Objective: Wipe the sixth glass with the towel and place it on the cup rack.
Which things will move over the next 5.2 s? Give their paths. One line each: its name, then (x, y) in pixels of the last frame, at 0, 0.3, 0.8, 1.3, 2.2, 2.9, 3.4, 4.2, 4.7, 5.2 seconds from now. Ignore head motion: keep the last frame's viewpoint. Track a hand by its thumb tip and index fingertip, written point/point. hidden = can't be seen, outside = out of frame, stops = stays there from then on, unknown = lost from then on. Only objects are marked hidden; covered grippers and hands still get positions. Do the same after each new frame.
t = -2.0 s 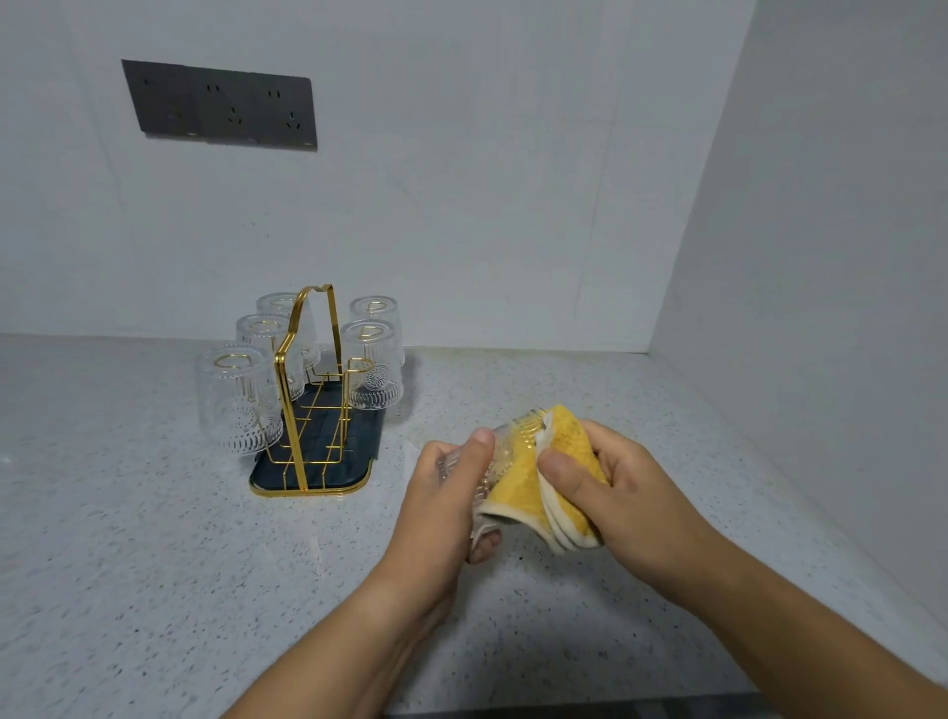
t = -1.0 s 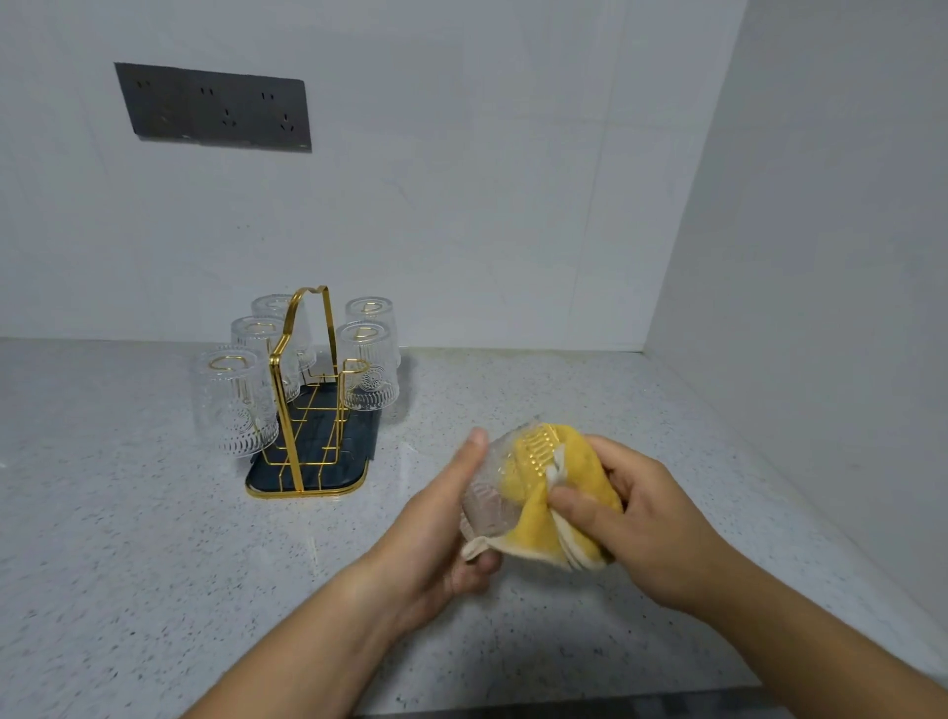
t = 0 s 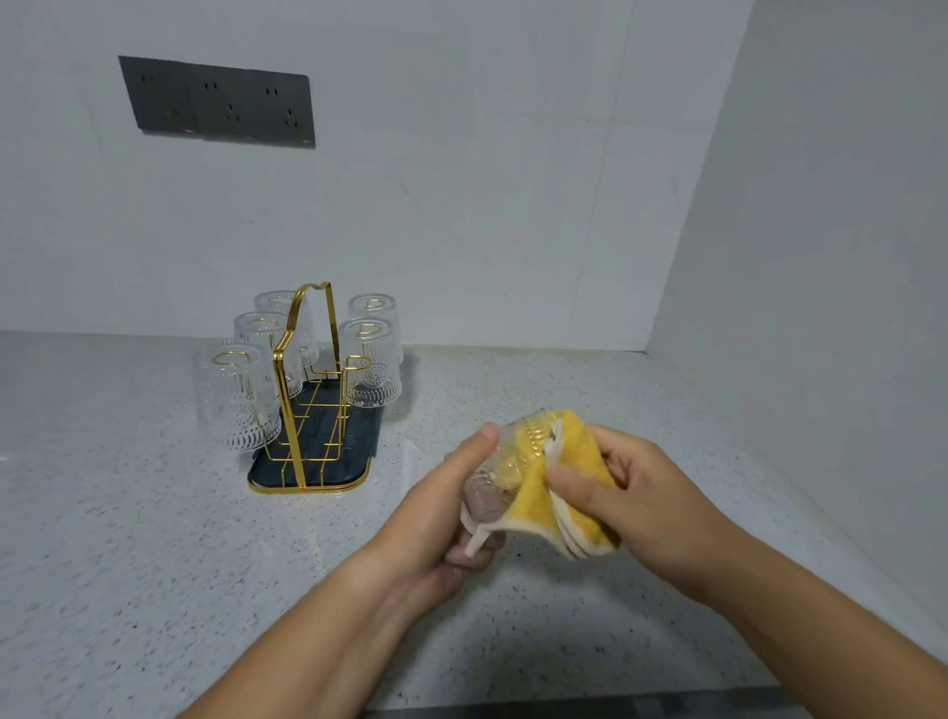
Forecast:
clear ribbed glass: (508, 465) (509, 528) (483, 421) (496, 445) (503, 431) (478, 463) (474, 468) (460, 396) (385, 340) (366, 378)
yellow towel with white trim: (557, 486) (573, 513) (561, 465) (573, 467) (574, 479) (600, 462) (564, 504) (497, 510) stops
left hand: (507, 431)/(528, 481) (529, 496)/(564, 527) (537, 442)/(532, 398) (554, 462)/(511, 419) (562, 463)/(516, 418) (522, 465)/(485, 424) (517, 470)/(487, 433) (419, 350)/(390, 340) (311, 270)/(356, 288) (299, 351)/(316, 350)
right hand: (548, 470)/(529, 463) (555, 497)/(531, 484) (586, 431)/(537, 411) (577, 433)/(532, 419) (573, 447)/(531, 427) (592, 471)/(599, 424) (556, 485)/(548, 461) (485, 387)/(456, 388) (377, 334)/(411, 275) (331, 377)/(368, 312)

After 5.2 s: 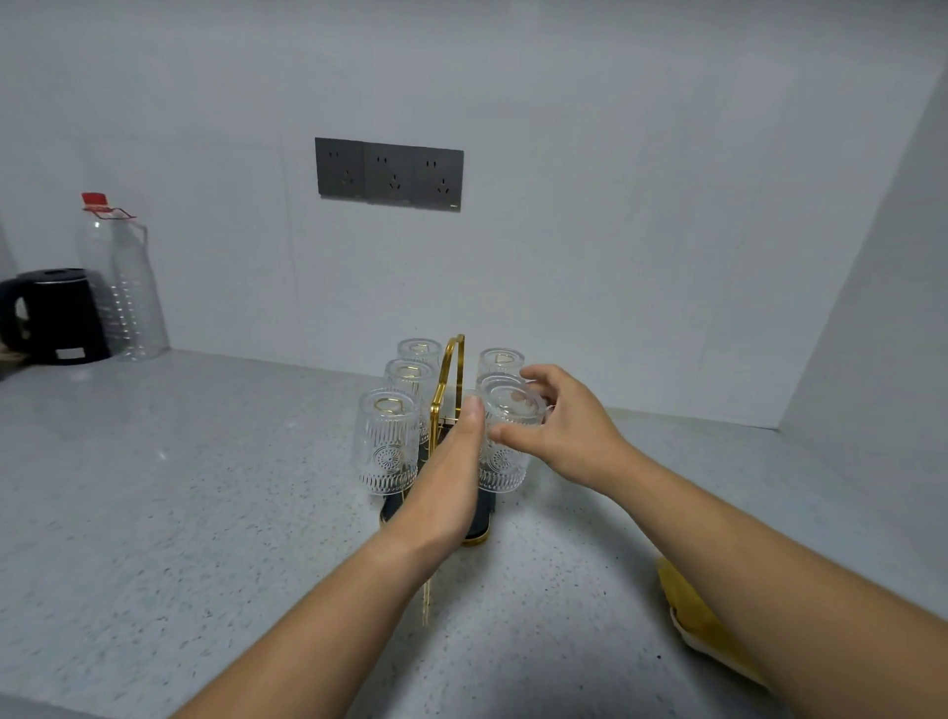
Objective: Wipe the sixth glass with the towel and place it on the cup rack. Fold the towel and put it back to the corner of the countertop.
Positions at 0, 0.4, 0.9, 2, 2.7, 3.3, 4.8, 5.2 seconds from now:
clear ribbed glass: (505, 436) (496, 455) (499, 454) (463, 451) stops
yellow towel with white trim: (705, 623) (705, 623) (705, 623) (768, 637) (794, 577) (778, 611) (750, 623) (740, 605)
left hand: (448, 404)/(456, 402) (467, 417)/(481, 403) (472, 415)/(487, 400) (723, 588)/(708, 582) (749, 533)/(735, 520) (791, 561)/(773, 565) (743, 641)/(708, 617) (718, 577)/(699, 578)
right hand: (484, 436)/(516, 373) (470, 444)/(504, 381) (476, 447)/(503, 388) (740, 559)/(726, 533) (804, 510)/(810, 534) (808, 527)/(807, 532) (805, 604)/(804, 623) (783, 571)/(767, 582)

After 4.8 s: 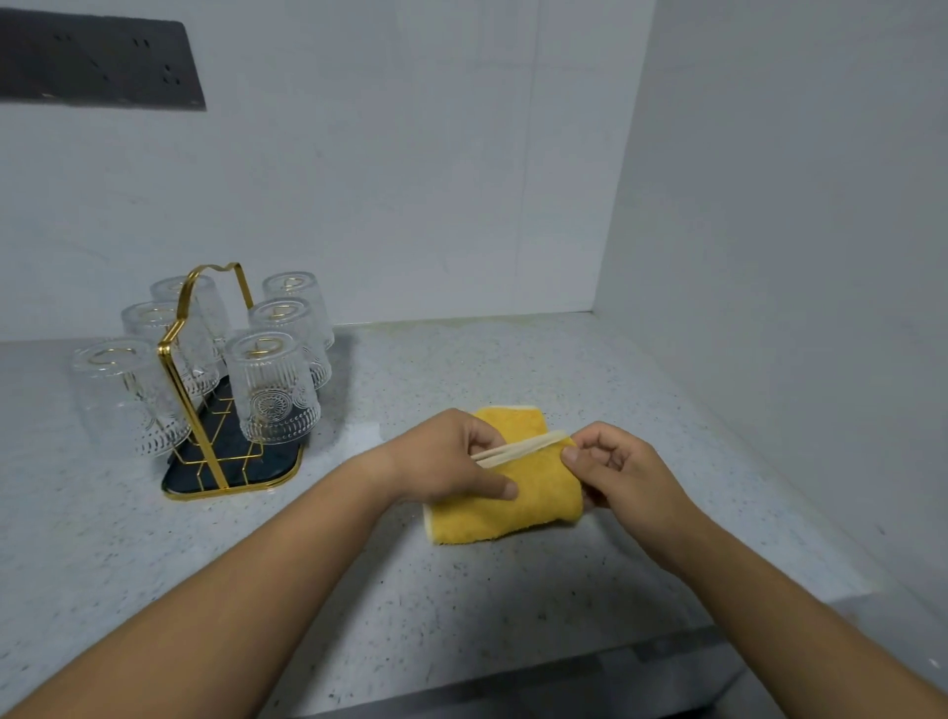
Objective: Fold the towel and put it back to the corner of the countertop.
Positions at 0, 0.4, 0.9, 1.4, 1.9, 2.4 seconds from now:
yellow towel with white trim: (507, 479) (503, 467) (497, 451) (552, 458) (737, 498) (731, 496)
left hand: (516, 495)/(492, 484) (499, 447)/(489, 453) (484, 421)/(457, 405) (550, 416)/(535, 416) (711, 458)/(693, 460) (681, 435)/(658, 436)
right hand: (564, 450)/(564, 466) (549, 427)/(540, 440) (511, 406)/(531, 411) (584, 417)/(595, 414) (748, 483)/(741, 488) (711, 522)/(712, 508)

